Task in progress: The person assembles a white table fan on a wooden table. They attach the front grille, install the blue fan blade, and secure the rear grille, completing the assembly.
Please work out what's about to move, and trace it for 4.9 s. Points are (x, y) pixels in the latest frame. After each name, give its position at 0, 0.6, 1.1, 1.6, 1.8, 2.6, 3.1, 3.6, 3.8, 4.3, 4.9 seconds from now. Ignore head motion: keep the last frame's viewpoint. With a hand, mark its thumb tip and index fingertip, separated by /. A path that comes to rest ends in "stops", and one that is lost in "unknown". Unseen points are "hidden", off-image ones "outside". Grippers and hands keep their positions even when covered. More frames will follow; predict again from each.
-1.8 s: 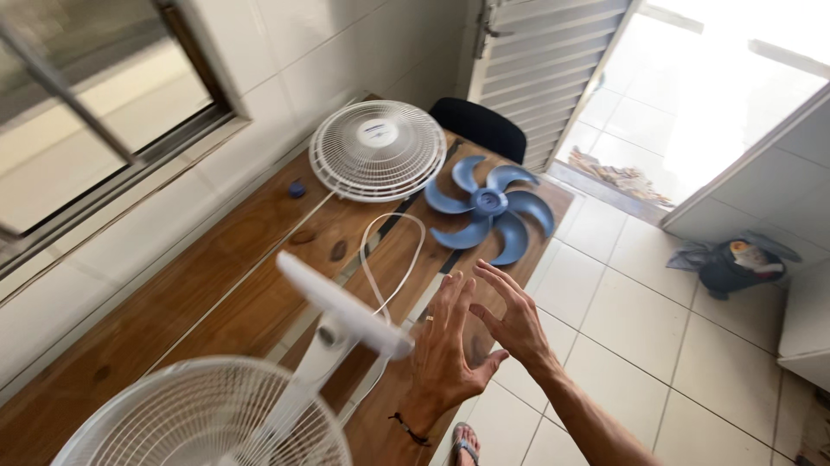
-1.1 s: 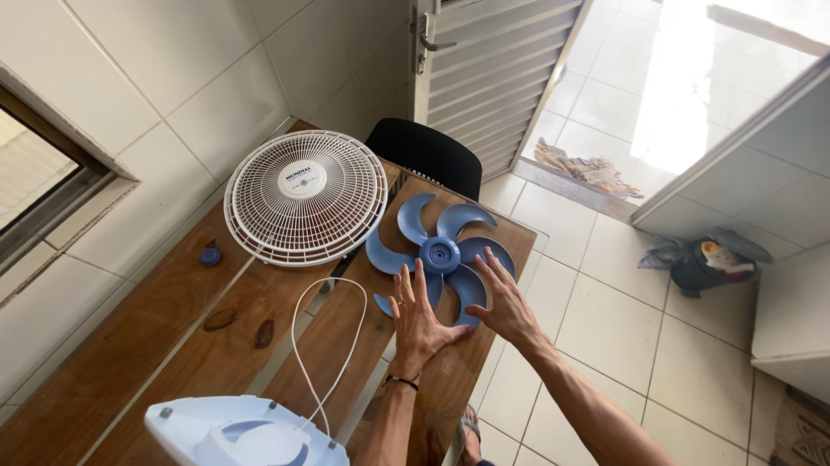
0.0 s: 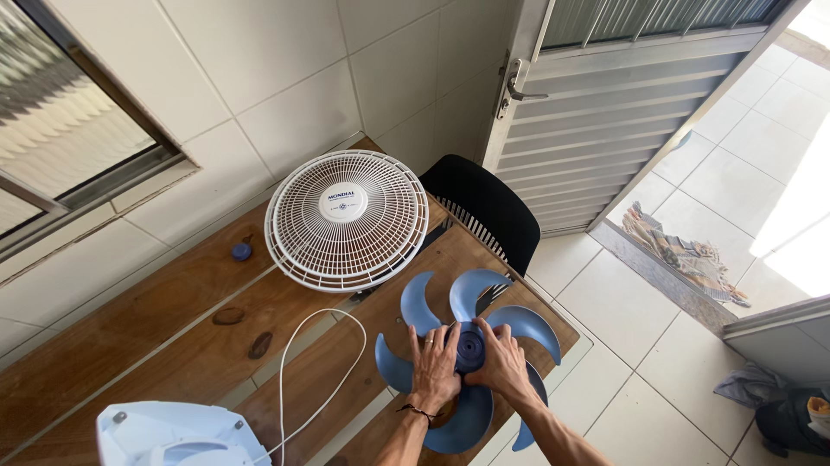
blue six-blade fan propeller: (468, 348) (368, 320) outside outside outside outside outside outside outside outside outside
left hand: (452, 375)/(456, 323) (334, 378)/(241, 337) outside outside outside outside outside unknown
right hand: (469, 382)/(478, 318) (343, 374)/(381, 286) outside outside outside outside outside outside outside outside outside

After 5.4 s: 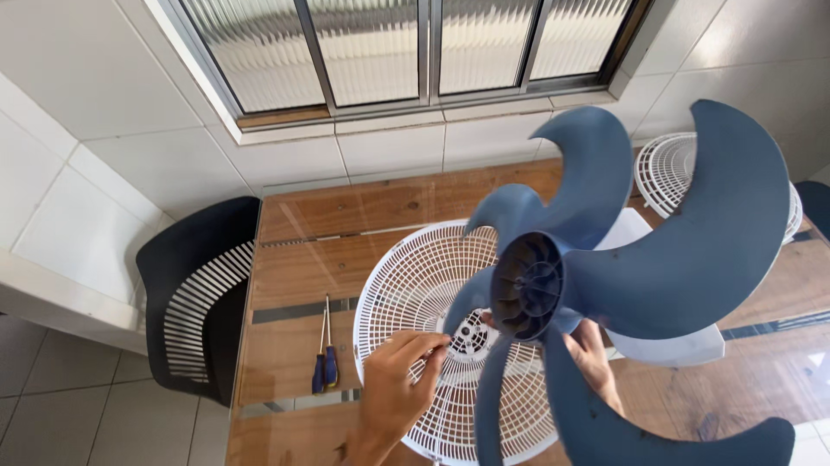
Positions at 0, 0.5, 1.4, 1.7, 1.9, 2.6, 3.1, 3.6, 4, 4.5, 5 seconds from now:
blue six-blade fan propeller: (534, 286) (578, 319) (484, 322) (474, 320) (475, 316) (475, 320) stops
left hand: (444, 351)/(444, 340) (467, 338)/(464, 328) (463, 334)/(462, 325) (464, 343)/(464, 336) (467, 343)/(465, 336) (466, 341)/(464, 332) stops
right hand: (564, 334)/(558, 320) (598, 360)/(602, 325) (473, 364)/(491, 289) (466, 359)/(480, 288) (466, 357)/(480, 287) (467, 361)/(477, 288) (469, 362)/(477, 289) (468, 364)/(472, 288) (469, 365)/(472, 288) stops

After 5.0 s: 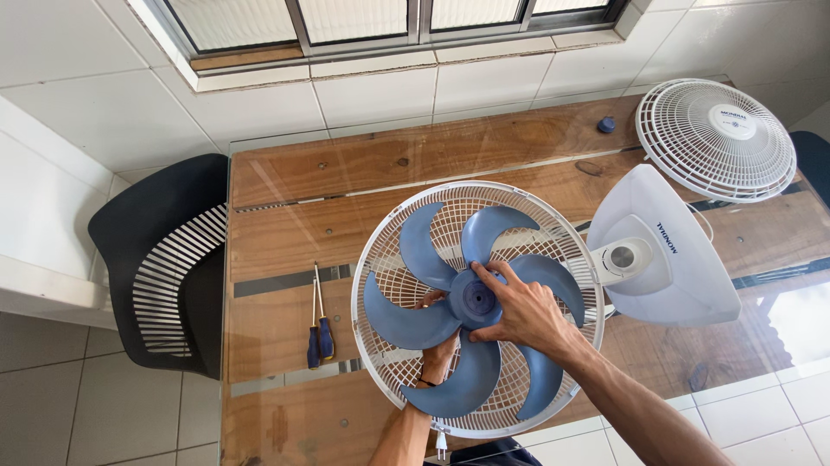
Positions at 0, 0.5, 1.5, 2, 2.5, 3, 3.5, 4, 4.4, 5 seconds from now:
left hand: (464, 310)/(454, 298) (465, 312)/(451, 300) (406, 310)/(379, 288) (470, 325)/(457, 278) (466, 324)/(461, 278) (472, 304)/(473, 294) (465, 304)/(469, 293) (465, 302)/(469, 293) (469, 320)/(466, 284) (473, 327)/(470, 291)

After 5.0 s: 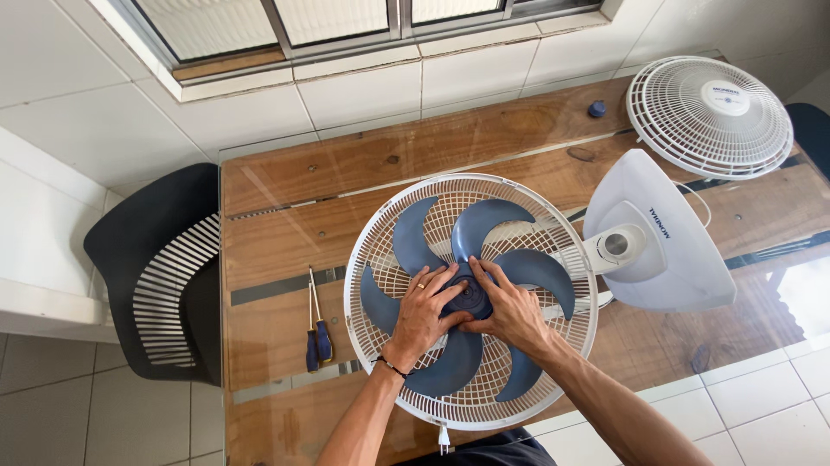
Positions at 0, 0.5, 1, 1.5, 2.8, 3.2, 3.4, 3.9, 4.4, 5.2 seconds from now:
blue six-blade fan propeller: (464, 293) (461, 296) (465, 297) (438, 281) (438, 281) (438, 281) (438, 281) (438, 281) (471, 300) (470, 291)
small dark blue cap nut: (595, 110) (595, 110) (595, 110) (595, 110) (593, 108) (607, 135) (611, 112) (523, 197) (481, 291) (479, 287)
left hand: (470, 319)/(465, 284) (463, 296)/(464, 283) (468, 311)/(462, 286) (602, 225)/(598, 188) (599, 127)/(586, 116) (603, 133)/(590, 115) (602, 138)/(594, 109) (493, 228)/(483, 188) (490, 337)/(463, 263) (490, 324)/(459, 262)
right hand: (462, 336)/(470, 256) (458, 335)/(473, 258) (465, 347)/(476, 263) (620, 239)/(633, 187) (594, 130)/(584, 110) (603, 147)/(596, 126) (608, 125)/(607, 102) (527, 224)/(511, 191) (482, 312)/(475, 279) (476, 313)/(480, 269)

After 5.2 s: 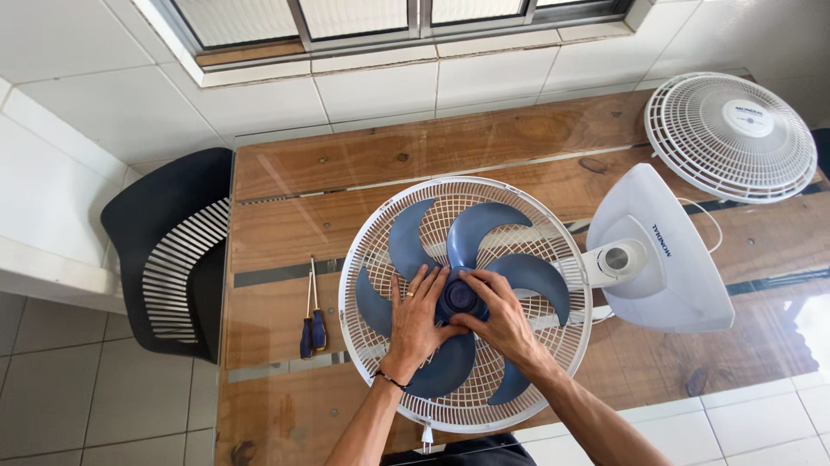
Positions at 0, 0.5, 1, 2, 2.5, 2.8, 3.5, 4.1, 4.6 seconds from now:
right hand: (455, 322)/(462, 277) (475, 340)/(456, 313) (459, 311)/(444, 292) (455, 315)/(462, 276) (448, 317)/(464, 271) (463, 311)/(453, 285) (462, 312)/(449, 279) (463, 310)/(460, 270) (456, 310)/(463, 267)

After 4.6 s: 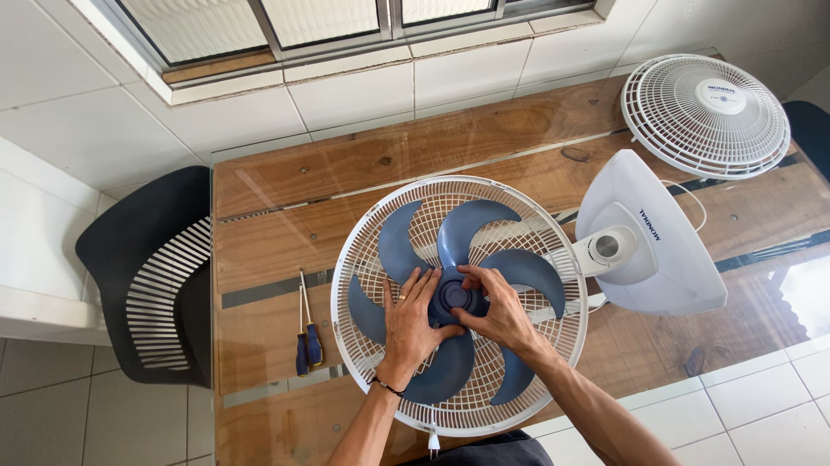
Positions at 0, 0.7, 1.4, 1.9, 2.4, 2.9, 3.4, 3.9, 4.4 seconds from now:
right hand: (457, 312)/(461, 268) (464, 316)/(452, 272) (467, 314)/(441, 285) (459, 317)/(440, 292) (458, 316)/(441, 289) (458, 312)/(445, 283) stops

